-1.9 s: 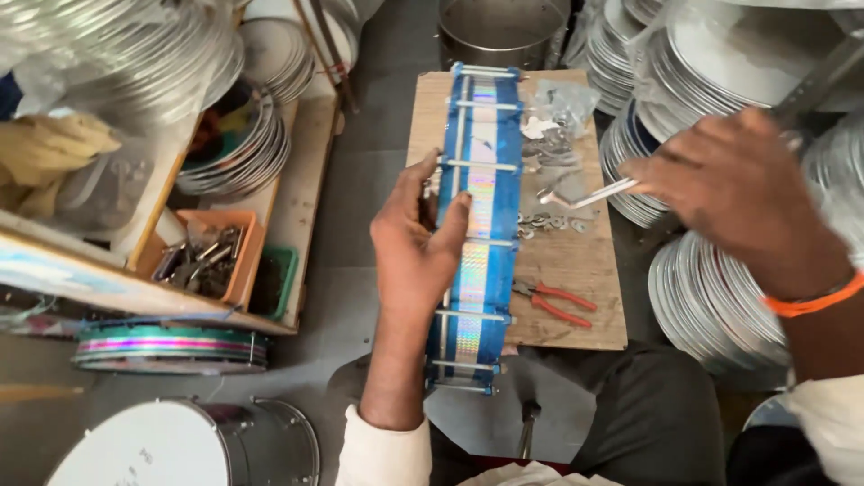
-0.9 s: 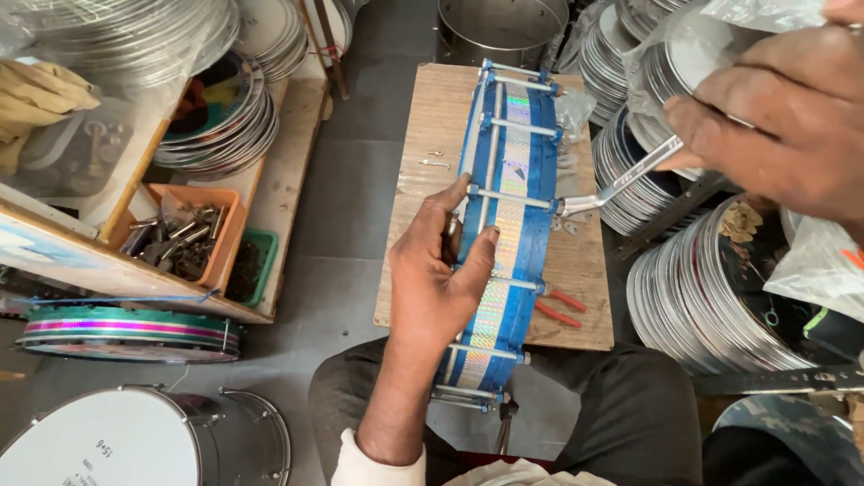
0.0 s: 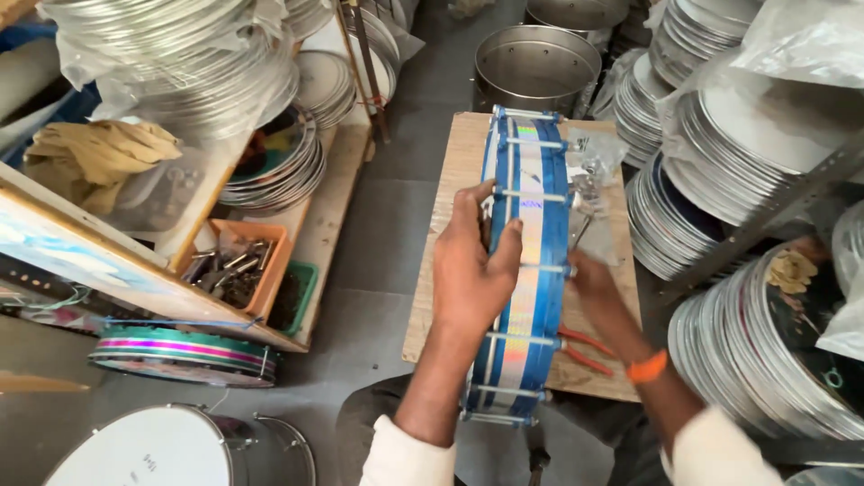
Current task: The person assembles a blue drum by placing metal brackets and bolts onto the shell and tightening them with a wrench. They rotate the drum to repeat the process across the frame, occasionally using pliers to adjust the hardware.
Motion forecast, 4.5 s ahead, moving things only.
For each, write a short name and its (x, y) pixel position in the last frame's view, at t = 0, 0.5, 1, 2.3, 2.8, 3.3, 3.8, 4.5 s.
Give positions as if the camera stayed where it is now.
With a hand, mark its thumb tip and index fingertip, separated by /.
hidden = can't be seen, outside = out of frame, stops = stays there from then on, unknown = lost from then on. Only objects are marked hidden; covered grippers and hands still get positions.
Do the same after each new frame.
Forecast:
blue drum with holographic stripe: (521, 265) (519, 262) (522, 260) (532, 296) (527, 296) (530, 285) (511, 283) (508, 277)
silver offset ring wrench: (579, 240) (625, 278) (598, 171) (615, 306) (555, 343) (552, 325) (655, 277) (655, 205)
small metal T-handle drum key: (485, 227) (481, 221) (476, 253) hidden hidden hidden (460, 275) (459, 270)
left hand: (514, 220)/(491, 183) (510, 212)/(487, 174) (506, 251)/(488, 209) (523, 250)/(508, 215) (511, 301)/(482, 247) (508, 271)/(484, 238) (489, 269)/(469, 230) (494, 264)/(470, 220)
right hand: (565, 266)/(549, 266) (640, 383)/(623, 344) (610, 86)/(600, 116) (623, 339)/(598, 358) (552, 362)/(529, 360) (543, 353)/(523, 362) (673, 300)/(676, 273) (692, 182)/(658, 169)

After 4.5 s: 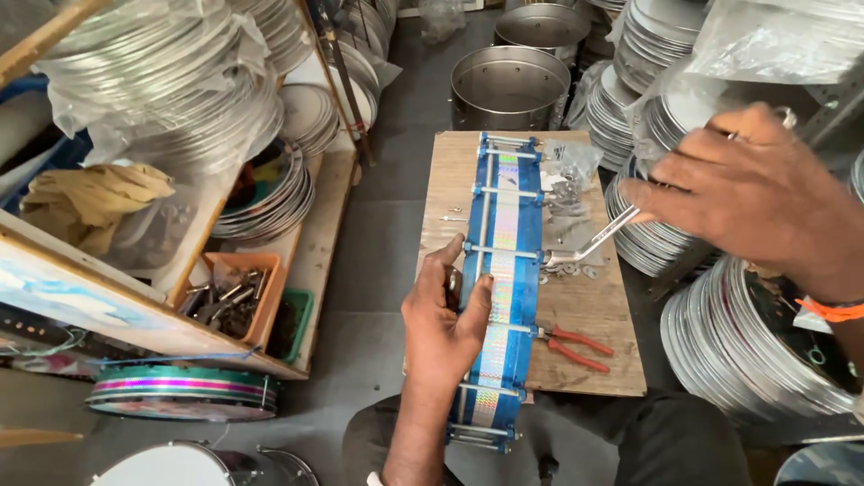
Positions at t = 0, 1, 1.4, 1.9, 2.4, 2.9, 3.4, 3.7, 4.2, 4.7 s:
blue drum with holographic stripe: (499, 290) (497, 271) (502, 275) (506, 278) (502, 273) (505, 281) (504, 276) (505, 280) (495, 276) (507, 292)
silver offset ring wrench: (632, 213) (546, 248) (610, 279) (570, 165) (565, 316) (645, 158) (539, 243) (540, 316) (526, 244) (554, 237)
small metal T-handle drum key: (452, 286) hidden hidden (463, 252) (459, 241) (464, 257) (461, 267) (458, 255) hidden hidden
left hand: (485, 279)/(460, 238) (484, 214)/(459, 190) (486, 228)/(466, 201) (490, 244)/(471, 211) (487, 236)/(467, 206) (490, 249)/(472, 215) (488, 257)/(466, 225) (486, 247)/(466, 216) (483, 300)/(456, 266) (489, 264)/(462, 226)
right hand: (664, 191)/(631, 180) (540, 296)/(533, 266) (631, 335)/(625, 328) (586, 104)/(574, 120) (565, 404)/(580, 389) (713, 88)/(719, 98) (537, 223)/(532, 241) (550, 330)/(548, 359) (540, 270)/(528, 300) (563, 270)/(544, 301)

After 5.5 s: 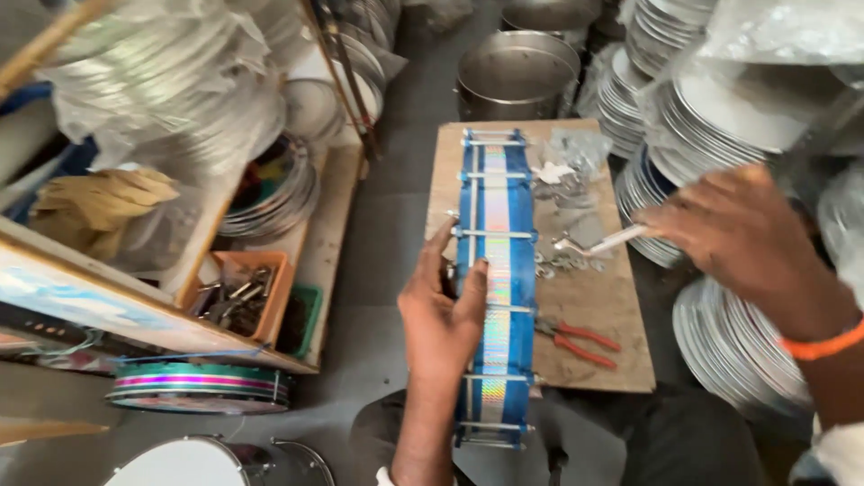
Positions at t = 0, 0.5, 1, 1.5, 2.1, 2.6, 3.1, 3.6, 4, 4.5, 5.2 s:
blue drum with holographic stripe: (494, 283) (492, 282) (492, 277) (493, 278) (499, 278) (500, 271) (494, 285) (489, 273) (493, 264) (523, 262) (523, 263)
silver offset ring wrench: (628, 235) (622, 197) (600, 169) (544, 219) (611, 265) (576, 116) (545, 285) (554, 295) (557, 288) (555, 286) (551, 297)
small metal T-handle drum key: hidden (447, 284) (449, 282) hidden hidden hidden (450, 268) (401, 311) (396, 244) (433, 214) (468, 201)
left hand: (479, 265)/(451, 219) (478, 269)/(447, 226) (478, 271)/(447, 226) (474, 243)/(447, 208) (482, 227)/(455, 192) (484, 228)/(458, 193) (477, 259)/(454, 223) (373, 284)/(411, 273) (339, 219)/(409, 195) (413, 192)/(445, 187) (457, 175)/(479, 173)
right hand: (661, 235)/(646, 217) (653, 174)/(624, 165) (617, 175)/(618, 132) (530, 239)/(523, 232) (645, 323)/(636, 310) (592, 28)/(578, 49) (554, 324)/(526, 329) (560, 310)/(539, 326) (563, 306)/(538, 318) (564, 307)/(541, 325) (559, 311)/(537, 329)

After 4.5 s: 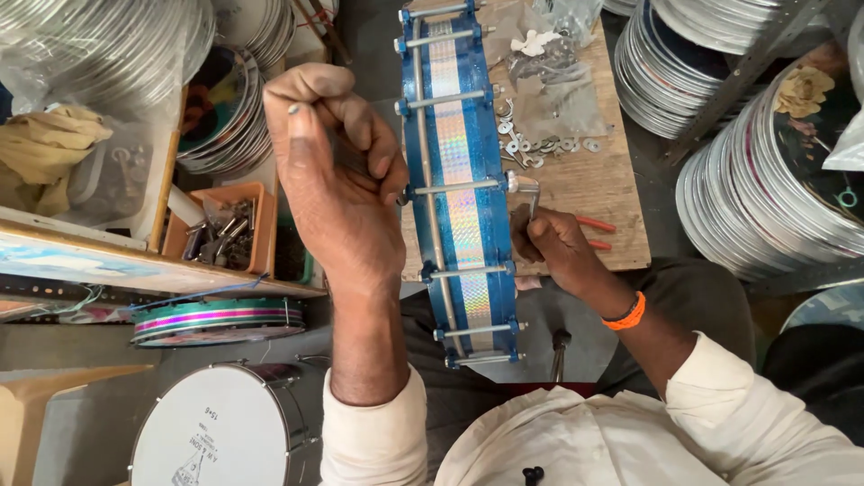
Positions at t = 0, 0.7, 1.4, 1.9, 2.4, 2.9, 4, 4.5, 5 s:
blue drum with holographic stripe: (458, 186) (465, 186) (454, 187) (447, 191) (423, 180) (424, 186) (415, 194) (414, 175) (426, 176)
silver offset ring wrench: (532, 204) (528, 217) (598, 209) (585, 138) (562, 123) (539, 225) (572, 114) (557, 101) (541, 216)
small metal T-handle drum key: (331, 142) (384, 118) (369, 55) (357, 67) (358, 75) (357, 59) (351, 64) (361, 59) (368, 53)
left hand: (289, 115)/(344, 102) (358, 84)/(393, 77) (364, 56)/(397, 48) (354, 69)/(388, 69) (357, 89)/(392, 81) (353, 69)/(385, 70) (352, 74)/(386, 79) (372, 67)/(397, 73) (381, 60)/(404, 70)
right hand: (542, 226)/(522, 248) (536, 231)/(518, 253) (637, 200)/(619, 185) (611, 101)/(615, 74) (586, 126)/(584, 47) (545, 236)/(531, 279) (588, 114)/(619, 39) (559, 111)/(573, 24) (545, 231)/(506, 260)

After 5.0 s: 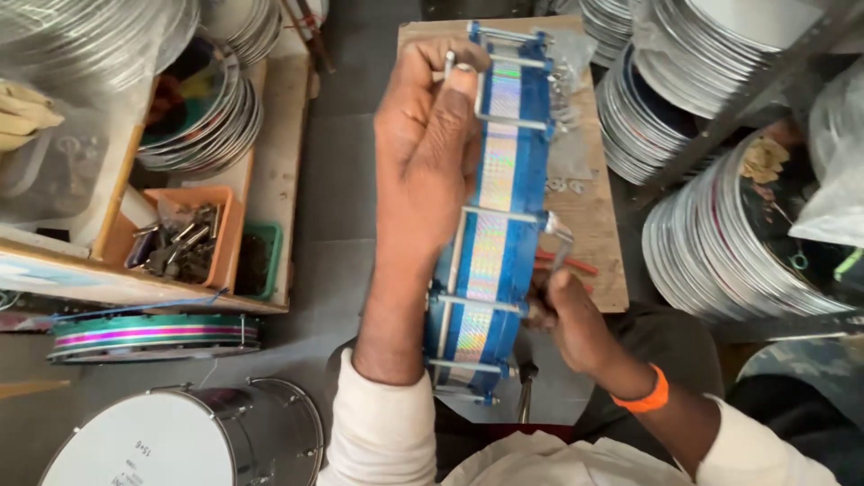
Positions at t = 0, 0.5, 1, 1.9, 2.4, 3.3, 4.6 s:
blue drum with holographic stripe: (491, 213) (494, 239) (483, 237) (480, 222) (484, 198) (479, 210) (491, 213)
silver offset ring wrench: (560, 254) (647, 221) (658, 200) (653, 154) (639, 154) (554, 271) (565, 183)
small metal T-handle drum key: (450, 68) (448, 79) (439, 85) (437, 74) (441, 82) (416, 73) (421, 241)
left hand: (466, 79)/(484, 92) (466, 87)/(484, 97) (452, 95)/(472, 105) (451, 82)/(472, 90) (457, 93)/(475, 96) (433, 81)/(450, 83) (461, 226)/(426, 195)
right hand: (567, 271)/(517, 293) (635, 228)/(709, 199) (672, 186)/(733, 144) (692, 148)/(716, 73) (664, 151)/(684, 76) (571, 284)/(554, 339) (582, 177)/(567, 245)

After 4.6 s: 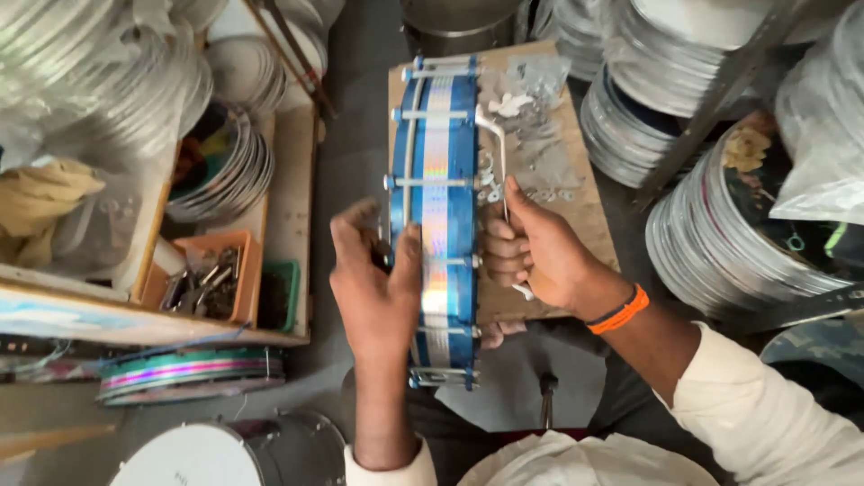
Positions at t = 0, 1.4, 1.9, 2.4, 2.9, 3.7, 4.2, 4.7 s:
silver offset ring wrench: (504, 186) (547, 173) (533, 160) (515, 242) (533, 277) (515, 193) (497, 190) (511, 224)
small metal T-handle drum key: (379, 248) (385, 242) (384, 251) (384, 234) (386, 216) (383, 229) (385, 194) (388, 215)
left hand: (411, 232)/(379, 211) (415, 240)/(389, 203) (415, 249)/(387, 212) (412, 227)/(385, 194) (416, 207)/(390, 179) (424, 228)/(384, 190) (418, 190)/(387, 162) (422, 206)/(394, 183)
right hand: (517, 180)/(515, 239) (563, 158)/(565, 114) (556, 169)/(542, 123) (501, 277)/(482, 275) (564, 380)/(543, 362) (507, 180)/(508, 201) (502, 210)/(487, 234) (520, 243)/(517, 286)

